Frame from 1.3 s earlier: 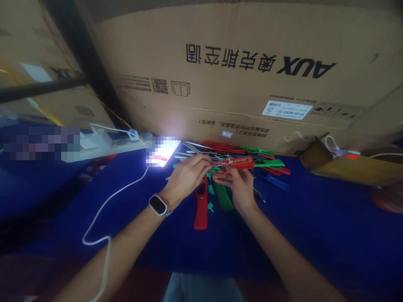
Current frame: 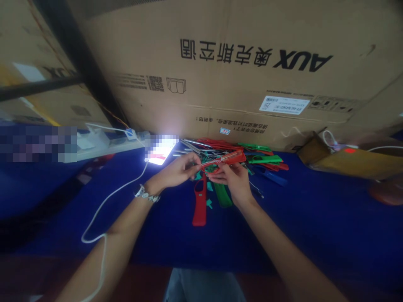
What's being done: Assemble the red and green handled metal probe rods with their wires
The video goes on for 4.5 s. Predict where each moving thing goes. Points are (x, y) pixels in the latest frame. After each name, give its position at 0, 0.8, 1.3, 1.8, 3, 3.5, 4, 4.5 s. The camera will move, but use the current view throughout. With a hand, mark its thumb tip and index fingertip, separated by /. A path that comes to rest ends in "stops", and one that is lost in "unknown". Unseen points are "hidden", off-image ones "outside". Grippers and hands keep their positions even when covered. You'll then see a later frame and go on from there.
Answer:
red handle shell with metal rod and wires: (222, 161) (222, 162) (221, 165) (219, 170) (209, 175) stops
left hand: (201, 168)/(199, 167) (200, 169)/(202, 161) (207, 173)/(207, 169) (208, 176)/(209, 173) (200, 178)/(205, 175) (197, 170)/(205, 167) (196, 170)/(207, 169) (202, 168)/(203, 177)
right hand: (217, 162)/(219, 165) (223, 161)/(224, 166) (220, 164)/(219, 167) (221, 171)/(222, 179) (211, 173)/(209, 175) stops

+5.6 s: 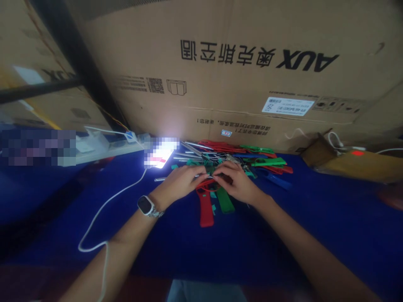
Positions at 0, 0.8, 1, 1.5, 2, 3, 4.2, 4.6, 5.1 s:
red handle shell with metal rod and wires: (212, 180) (211, 182) (211, 181) (210, 174) (210, 171) (212, 170) (213, 172) (213, 174) (209, 177)
left hand: (207, 176)/(203, 180) (206, 176)/(202, 179) (206, 176)/(203, 178) (206, 170)/(202, 172) (205, 167)/(201, 169) (203, 168)/(199, 170) (206, 171)/(205, 171) (211, 172)/(212, 172) (207, 176)/(208, 178)
right hand: (214, 179)/(213, 178) (211, 188)/(210, 184) (211, 186)/(212, 184) (211, 175)/(209, 173) (213, 172)/(207, 168) (220, 173)/(218, 169) (219, 178)/(218, 171) (218, 179)/(217, 173) (215, 180)/(214, 175)

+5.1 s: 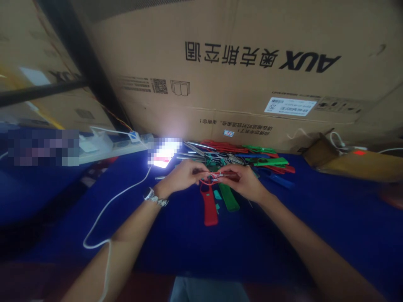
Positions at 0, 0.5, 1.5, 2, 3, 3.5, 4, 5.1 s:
left hand: (211, 175)/(211, 178) (211, 177)/(212, 179) (207, 176)/(210, 178) (204, 177)/(207, 169) (201, 179)/(196, 176) (205, 176)/(198, 176) (210, 173)/(195, 179) (203, 181)/(203, 177)

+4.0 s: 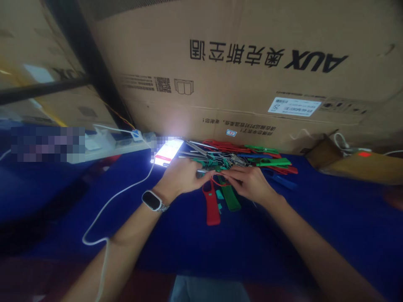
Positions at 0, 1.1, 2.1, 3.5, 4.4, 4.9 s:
red handle shell with metal rod and wires: (219, 175) (216, 177) (216, 174) (213, 179) (210, 184) (214, 173)
left hand: (212, 173)/(198, 178) (205, 180)/(206, 176) (207, 177)/(201, 172) (205, 184)/(205, 182) (203, 190)/(201, 186) (200, 180)/(197, 177)
right hand: (226, 176)/(219, 174) (225, 178)/(218, 177) (226, 175)/(219, 173) (222, 180)/(215, 178) (219, 183)/(214, 183) (234, 178)/(229, 175)

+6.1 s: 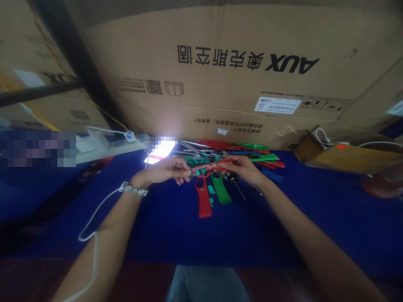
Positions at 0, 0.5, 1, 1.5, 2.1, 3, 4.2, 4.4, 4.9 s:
red handle shell with metal rod and wires: (208, 168) (207, 169) (206, 169) (205, 171) (219, 165) (223, 162) stops
small teal plastic trigger: hidden hidden hidden hidden hidden (207, 166) (211, 161) (211, 162) (214, 160)
left hand: (191, 176)/(189, 175) (192, 176)/(189, 176) (192, 176)/(188, 176) (192, 178)/(188, 178) (207, 159)/(209, 154) (204, 169)/(204, 171) (212, 159)/(215, 155) (212, 159)/(213, 156) (215, 159)/(209, 157)
right hand: (220, 164)/(219, 166) (220, 165)/(218, 167) (220, 164)/(220, 164) (210, 177)/(216, 177) (222, 171)/(228, 178) (223, 165)/(229, 174) (221, 165)/(225, 172) stops

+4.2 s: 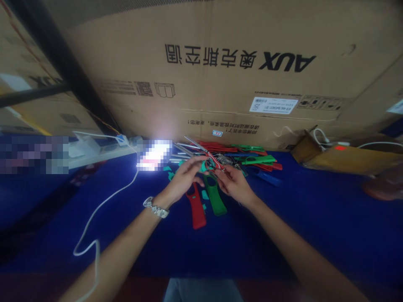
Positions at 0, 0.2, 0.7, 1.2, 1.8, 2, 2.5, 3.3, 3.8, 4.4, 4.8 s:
left hand: (205, 164)/(209, 160) (205, 164)/(207, 160) (208, 164)/(202, 161) (210, 165)/(207, 162) (209, 168)/(207, 167) (208, 170)/(207, 170) (208, 168)/(206, 169) (210, 170)/(211, 171) (212, 167)/(210, 169) (212, 169)/(209, 172) (211, 168)/(213, 170)
right hand: (214, 170)/(219, 176) (214, 170)/(219, 176) (212, 171)/(218, 176) (210, 172)/(216, 178) (209, 175)/(214, 179) (209, 176)/(213, 180) (209, 175)/(213, 180) (210, 174)/(212, 178) (209, 174)/(211, 178) stops

